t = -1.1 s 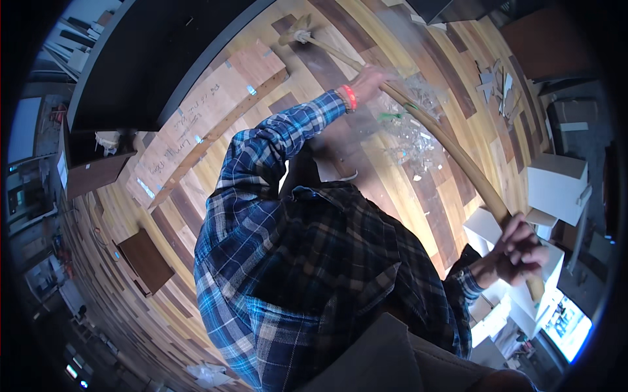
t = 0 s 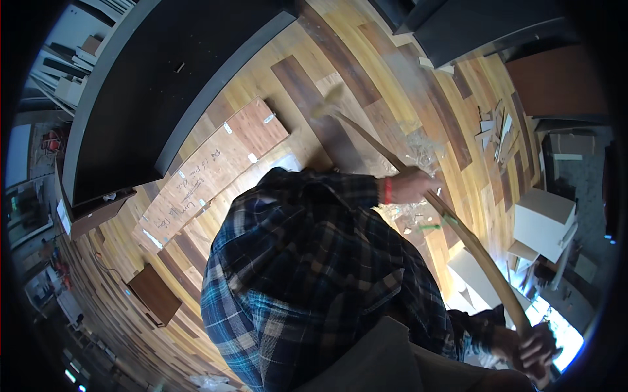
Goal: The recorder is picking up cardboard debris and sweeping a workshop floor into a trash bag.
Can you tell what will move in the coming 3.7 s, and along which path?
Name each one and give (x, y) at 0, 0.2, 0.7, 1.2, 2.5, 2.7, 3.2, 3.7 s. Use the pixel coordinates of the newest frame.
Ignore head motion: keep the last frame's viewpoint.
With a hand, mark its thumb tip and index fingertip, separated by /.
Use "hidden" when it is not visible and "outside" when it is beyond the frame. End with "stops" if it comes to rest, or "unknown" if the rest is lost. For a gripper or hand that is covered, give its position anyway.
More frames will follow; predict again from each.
long wooden-handled broom: (432, 198) (394, 111) (330, 23) outside outside outside outside (429, 8)
left hand: (420, 195)/(438, 188) (365, 107)/(370, 95) (312, 52)/(314, 45) (375, 29)/(388, 24) outside outside (398, 24)/(406, 27) (419, 28)/(425, 32)
right hand: (537, 372)/(532, 361) (575, 214)/(562, 211) outside unknown

